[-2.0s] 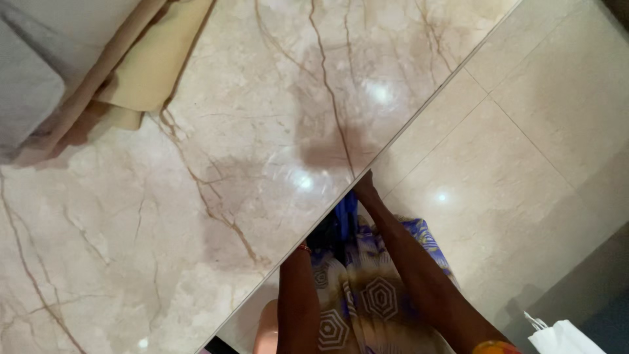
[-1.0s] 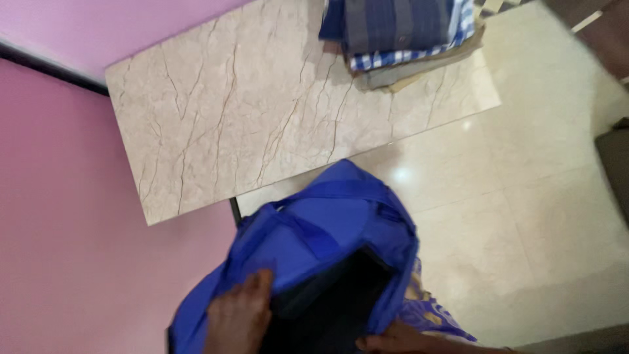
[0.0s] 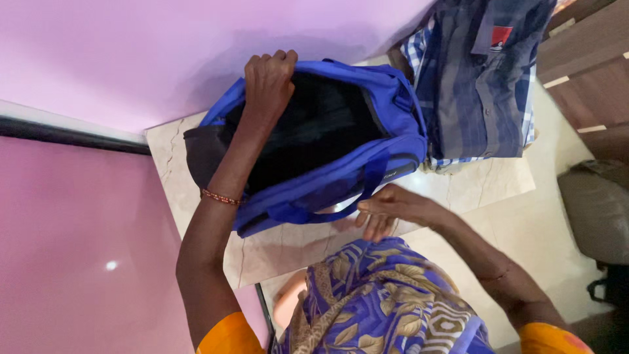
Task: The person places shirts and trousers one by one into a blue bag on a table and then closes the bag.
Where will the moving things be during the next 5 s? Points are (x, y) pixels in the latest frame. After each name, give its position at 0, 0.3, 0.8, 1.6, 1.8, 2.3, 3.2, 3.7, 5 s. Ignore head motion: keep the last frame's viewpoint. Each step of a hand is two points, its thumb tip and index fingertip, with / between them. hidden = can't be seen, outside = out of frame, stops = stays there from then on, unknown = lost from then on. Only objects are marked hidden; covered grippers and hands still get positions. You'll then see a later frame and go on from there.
blue duffel bag: (310, 146) (316, 126) (305, 138) stops
gray-blue plaid shirt with red tag: (482, 84) (482, 84) (482, 84) (488, 77) (478, 72) (499, 66) (304, 98) (312, 110) (297, 143)
left hand: (280, 72)/(287, 63) (349, 178)/(326, 161) (334, 187)/(319, 174) (488, 148)/(477, 143) (474, 123)/(471, 137) (529, 48)/(522, 43) (219, 99)/(223, 94) (268, 112)/(268, 105) (321, 194)/(322, 199)
right hand: (360, 193)/(355, 212) (326, 98)/(317, 71) (354, 130)/(337, 116) (487, 153)/(483, 135) (479, 159)/(477, 141) unknown

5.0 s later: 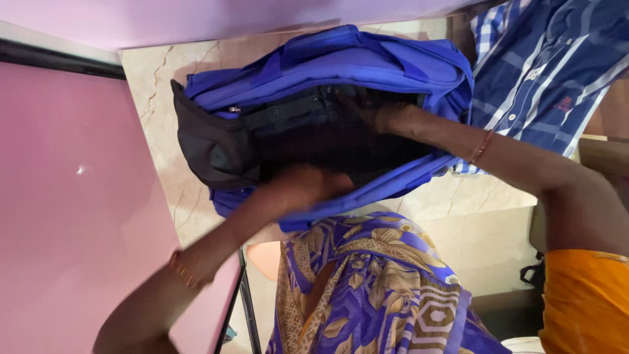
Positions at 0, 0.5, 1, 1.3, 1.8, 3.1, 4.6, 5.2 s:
blue duffel bag: (324, 133) (340, 139) (326, 129) stops
gray-blue plaid shirt with red tag: (310, 118) (333, 109) (327, 104) (313, 107) (339, 107) (339, 107) hidden hidden
navy shirt with white plaid stripes: (545, 74) (545, 74) (545, 74) (545, 74) (545, 74) (538, 79) (554, 119) (330, 157)
left hand: (339, 189)/(335, 190) (381, 229)/(368, 188) (313, 116)/(296, 102) (297, 120)/(288, 98) (492, 172)/(484, 159) (489, 155)/(478, 146) (606, 39)/(610, 27) (255, 167)/(264, 163)
right hand: (357, 130)/(337, 95) (288, 136)/(271, 111) (359, 124)/(344, 75) (338, 110)/(327, 71) (517, 99)/(511, 85) (494, 158)/(508, 132) (565, 90)/(545, 78) (402, 114)/(399, 113)

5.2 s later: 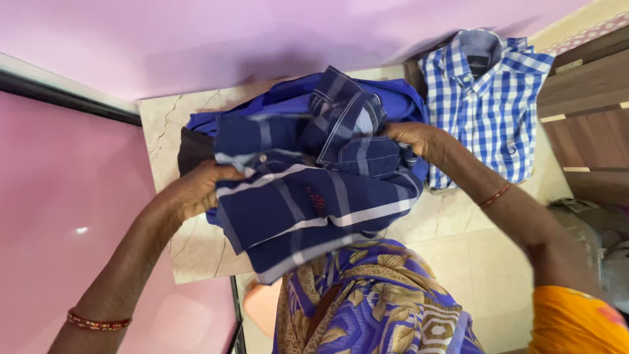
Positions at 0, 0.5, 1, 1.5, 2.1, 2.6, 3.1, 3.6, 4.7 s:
navy shirt with white plaid stripes: (314, 177) (325, 160) (305, 142) (315, 157) (325, 168) (328, 149) (309, 133) (309, 133) hidden
blue and white gingham shirt: (484, 110) (484, 110) (484, 110) (484, 110) (484, 110) (484, 110) (484, 110) (543, 88) (393, 169)
left hand: (242, 175)/(250, 174) (261, 129)/(265, 127) (294, 170)/(293, 155) (272, 150)/(277, 127) (288, 165)/(287, 151) (309, 160)/(303, 160) (475, 195)/(464, 204) (494, 155)/(488, 159) (296, 116)/(308, 111)
right hand: (380, 141)/(378, 141) (372, 117)/(365, 119) (363, 148)/(351, 122) (330, 139)/(304, 120) (354, 155)/(321, 131) (363, 164)/(333, 131) (490, 185)/(486, 152) (485, 180)/(487, 160) (475, 131)/(455, 125)

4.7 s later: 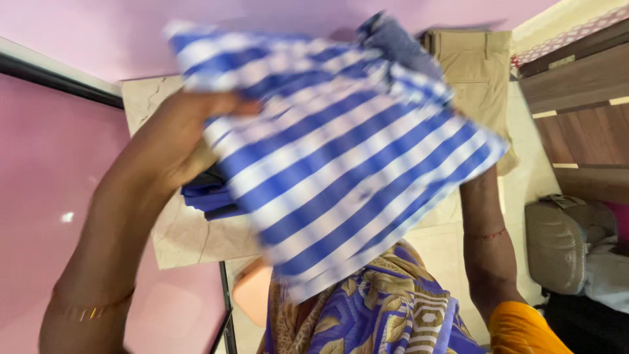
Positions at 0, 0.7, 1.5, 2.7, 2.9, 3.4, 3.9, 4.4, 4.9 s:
blue and white gingham shirt: (334, 157) (282, 167) (304, 127) (302, 169) (295, 160) (288, 154) (304, 172) (314, 175) (300, 141)
left hand: (248, 106)/(262, 101) (197, 144)/(204, 142) (253, 94)/(258, 85) (254, 190)/(256, 164) (254, 176)/(254, 142) (276, 183)/(276, 164) (270, 181)/(268, 174) (262, 192)/(262, 184) (313, 135)/(299, 110)
right hand: (445, 119)/(427, 114) (340, 127)/(343, 128) (347, 107)/(346, 97) (322, 126)/(305, 117) (317, 151)/(299, 120) (330, 157)/(306, 153) (308, 171)/(278, 167) (344, 154)/(332, 128) (336, 140)/(317, 116)

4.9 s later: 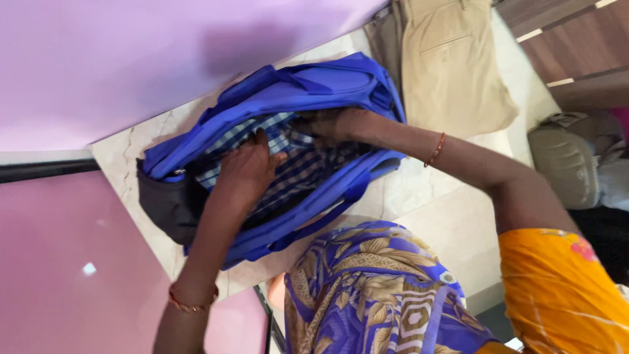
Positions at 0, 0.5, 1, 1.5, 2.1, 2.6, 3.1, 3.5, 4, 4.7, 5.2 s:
blue and white gingham shirt: (275, 162) (260, 151) stops
beige trousers: (454, 67) (454, 67) (449, 57) (481, 79) (266, 160) (267, 169) (284, 127) (274, 114) (275, 131) (293, 149) (260, 141)
left hand: (286, 156)/(264, 131) (454, 150)/(443, 143) (451, 120)/(436, 115) (494, 66)/(482, 69) (154, 199)/(167, 192) (185, 155)/(196, 156) (238, 109)/(249, 113) (209, 118)/(198, 122) (261, 172)/(245, 110) (269, 189)/(251, 153) (281, 162)/(263, 147)
right hand: (314, 147)/(287, 126) (451, 134)/(448, 99) (458, 119)/(459, 107) (498, 88)/(463, 89) (370, 83)/(362, 72) (324, 89)/(317, 82) (312, 81)/(307, 62) (324, 75)/(316, 49) (310, 129)/(262, 98) (343, 119)/(323, 108) (334, 136)/(316, 114)

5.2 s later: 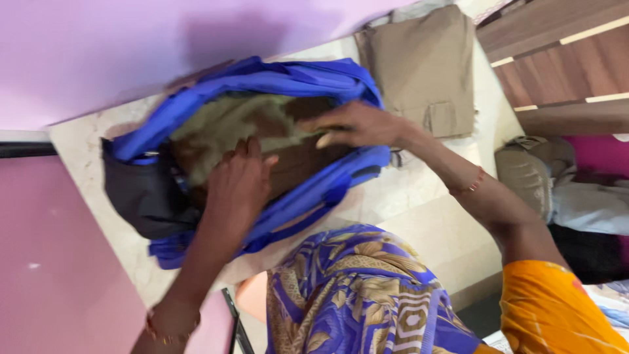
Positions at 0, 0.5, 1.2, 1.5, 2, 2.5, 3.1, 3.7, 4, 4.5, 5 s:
beige trousers: (251, 143) (261, 163) (261, 163) (261, 163) (261, 163) hidden hidden hidden hidden hidden hidden
brown cargo trousers: (421, 77) (419, 72) (492, 86) (445, 139) (284, 208) (286, 178) (263, 141) (255, 141) (251, 135) (264, 148) (269, 150)
left hand: (270, 166)/(252, 149) (400, 125)/(377, 122) (550, 69)/(524, 47) (354, 93)/(386, 57) (140, 231)/(185, 210) (174, 172)/(182, 151) (210, 163)/(207, 149) (198, 139)/(183, 126) (188, 137)/(176, 125) (256, 196)/(229, 137) (260, 180)/(251, 142)
right hand: (326, 143)/(310, 120) (402, 127)/(408, 96) (510, 30)/outside (443, 76)/(444, 32) (292, 138)/(280, 137) (356, 106)/(329, 111) (276, 99)/(275, 67) (303, 111)/(308, 71) (310, 107)/(316, 87) (315, 166)/(273, 111) (302, 153)/(271, 123)

